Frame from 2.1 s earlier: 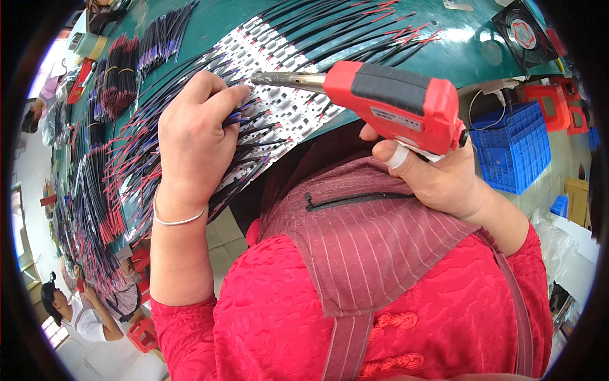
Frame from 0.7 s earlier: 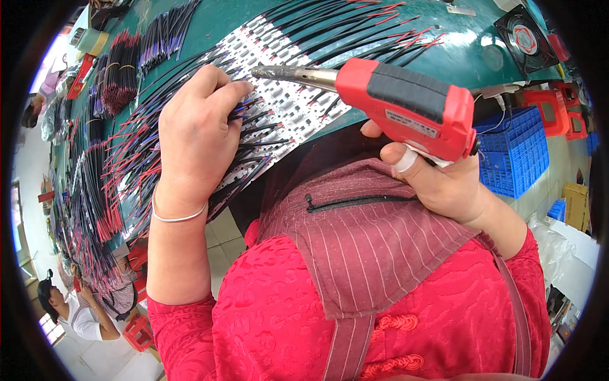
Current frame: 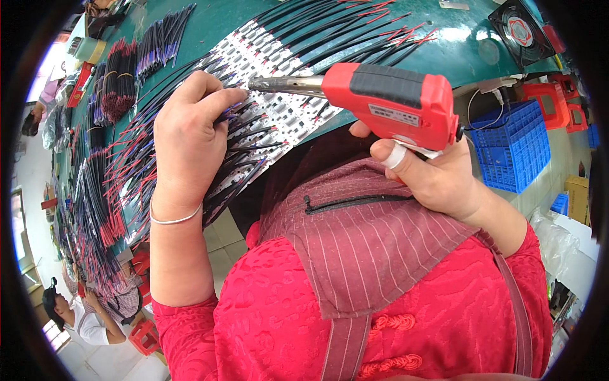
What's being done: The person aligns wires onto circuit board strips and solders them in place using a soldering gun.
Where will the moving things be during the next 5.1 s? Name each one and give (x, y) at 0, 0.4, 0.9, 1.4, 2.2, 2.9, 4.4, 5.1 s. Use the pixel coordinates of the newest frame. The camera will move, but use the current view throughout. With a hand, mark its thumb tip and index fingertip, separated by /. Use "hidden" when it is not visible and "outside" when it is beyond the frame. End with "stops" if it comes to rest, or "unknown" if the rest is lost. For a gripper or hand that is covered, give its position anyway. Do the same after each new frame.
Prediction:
left hand: (215, 115)/(237, 92) (221, 116)/(240, 96) (215, 116)/(240, 93) (216, 117)/(239, 95) (210, 117)/(237, 94) (220, 115)/(241, 96) (226, 121)/(243, 99) (231, 120)/(249, 97)
right hand: (376, 153)/(366, 122) (374, 152)/(365, 117) (377, 153)/(367, 119) (383, 152)/(371, 116) (373, 155)/(367, 118) (376, 158)/(366, 125) (381, 154)/(372, 120) (380, 154)/(377, 132)

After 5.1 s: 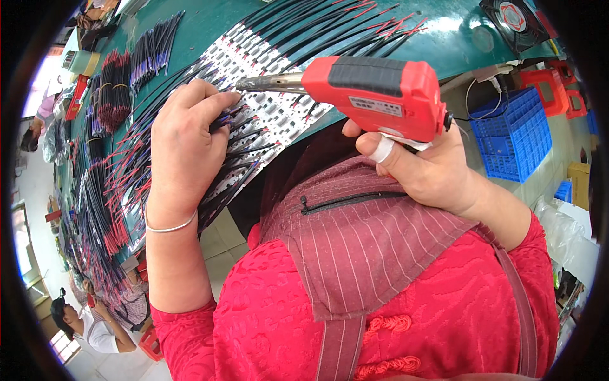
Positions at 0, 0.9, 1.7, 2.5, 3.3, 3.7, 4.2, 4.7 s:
red and black soldering gun: (369, 92) (382, 90) (401, 94) (397, 94) (397, 95) (399, 107) (386, 113) (375, 113)
handful of black wires with purple tips: (223, 121) (225, 117) (204, 125) (199, 132) (183, 160) (223, 148) (228, 144) (230, 141)
left hand: (217, 124)/(232, 100) (220, 121)/(232, 99) (203, 117)/(217, 97) (183, 127)/(203, 95) (157, 138)/(192, 90) (202, 133)/(226, 97) (214, 137)/(227, 109) (210, 136)/(228, 108)
right hand: (361, 148)/(358, 125) (367, 149)/(362, 117) (384, 149)/(375, 113) (379, 150)/(368, 114) (372, 149)/(365, 106) (377, 162)/(368, 115) (368, 169)/(358, 129) (362, 167)/(350, 129)

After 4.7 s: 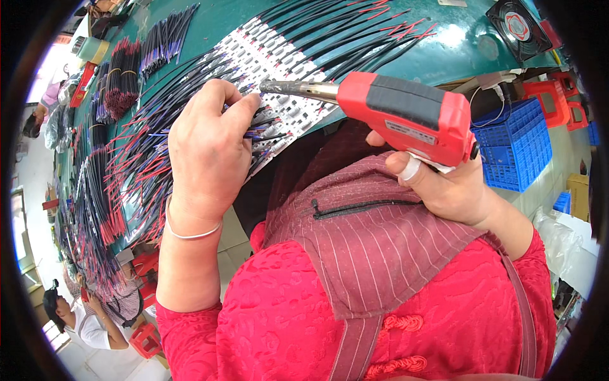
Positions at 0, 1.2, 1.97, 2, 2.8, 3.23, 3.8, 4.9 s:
red and black soldering gun: (404, 113) (421, 112) (411, 114) (410, 113) (399, 123) (423, 114) (427, 112) (434, 111)
handful of black wires with purple tips: (251, 133) (252, 133) (242, 126) (242, 127) (252, 136) (252, 133) (222, 134) (249, 135)
left hand: (230, 127)/(252, 99) (229, 126)/(253, 98) (219, 123)/(251, 97) (220, 123)/(251, 97) (230, 125)/(255, 99) (238, 118)/(259, 99) (224, 120)/(242, 93) (233, 126)/(253, 100)
right hand: (389, 165)/(379, 127) (397, 167)/(390, 122) (397, 168)/(389, 136) (397, 168)/(387, 137) (393, 172)/(382, 139) (408, 162)/(400, 126) stops

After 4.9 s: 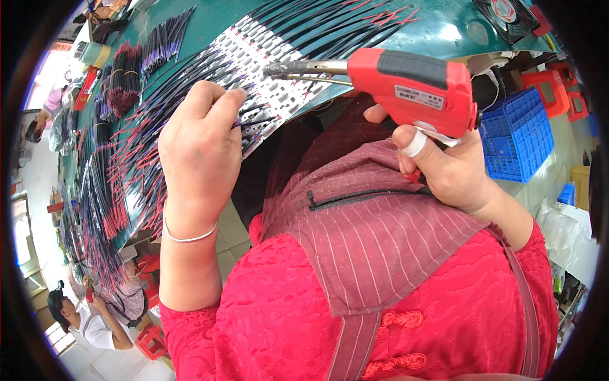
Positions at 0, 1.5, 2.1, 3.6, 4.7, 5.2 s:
red and black soldering gun: (412, 86) (399, 101) (390, 109) (404, 104) (412, 102) (397, 100)
left hand: (224, 116)/(241, 91) (225, 114)/(250, 94) (225, 114)/(250, 96) (224, 110)/(245, 95) (229, 114)/(253, 97) (232, 117)/(254, 95)
right hand: (394, 138)/(383, 104) (386, 158)/(378, 127) (383, 154)/(378, 119) (387, 157)/(382, 128) (391, 155)/(383, 123) (388, 152)/(379, 127)

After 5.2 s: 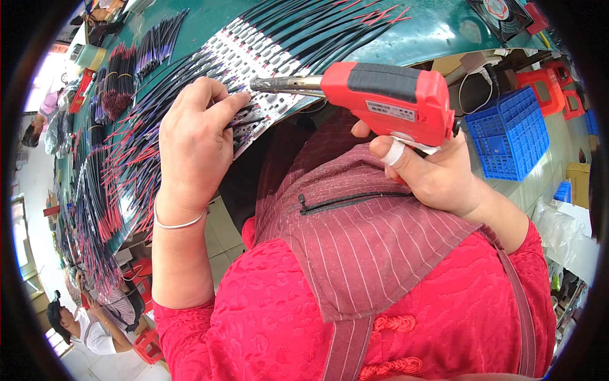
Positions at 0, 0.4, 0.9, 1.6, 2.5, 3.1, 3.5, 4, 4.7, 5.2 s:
red and black soldering gun: (384, 97) (379, 100) (375, 109) (406, 96) (422, 94) (417, 104) (407, 113) (395, 119) (386, 124) (411, 112)
handful of black wires with purple tips: (235, 123) (235, 119) (239, 119) (240, 118) (186, 137) (233, 131) (246, 129) (243, 137) stops
left hand: (221, 118)/(242, 96) (220, 117)/(243, 96) (221, 118)/(243, 97) (225, 113)/(246, 95) (181, 107)/(180, 68) (215, 129)/(237, 99) (229, 128)/(243, 110) (232, 127)/(243, 113) (228, 128)/(246, 108) (229, 127)/(248, 108)
right hand: (376, 150)/(367, 126) (373, 152)/(366, 125) (370, 155)/(364, 126) (393, 146)/(382, 112) (400, 143)/(389, 110) (401, 151)/(389, 119) (391, 162)/(383, 124) (381, 172)/(375, 137) (373, 169)/(368, 139) (384, 169)/(379, 132)

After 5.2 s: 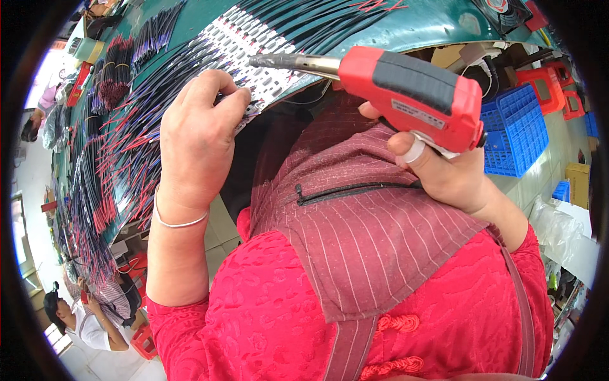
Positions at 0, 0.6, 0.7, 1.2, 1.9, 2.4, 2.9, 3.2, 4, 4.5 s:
red and black soldering gun: (411, 94) (412, 100) (412, 101) (403, 103) (399, 108) (413, 102) (404, 99) (400, 99) (417, 98) (423, 100)
left hand: (225, 111)/(245, 92) (216, 110)/(243, 89) (215, 110)/(242, 88) (227, 112)/(250, 92) stops
right hand: (385, 152)/(379, 114) (396, 147)/(388, 115) (397, 149)/(388, 119) (391, 152)/(383, 119) (387, 157)/(380, 120) (395, 153)/(388, 116) (393, 150)/(385, 124) (390, 150)/(382, 123) (398, 147)/(393, 126) (409, 148)/(401, 124)

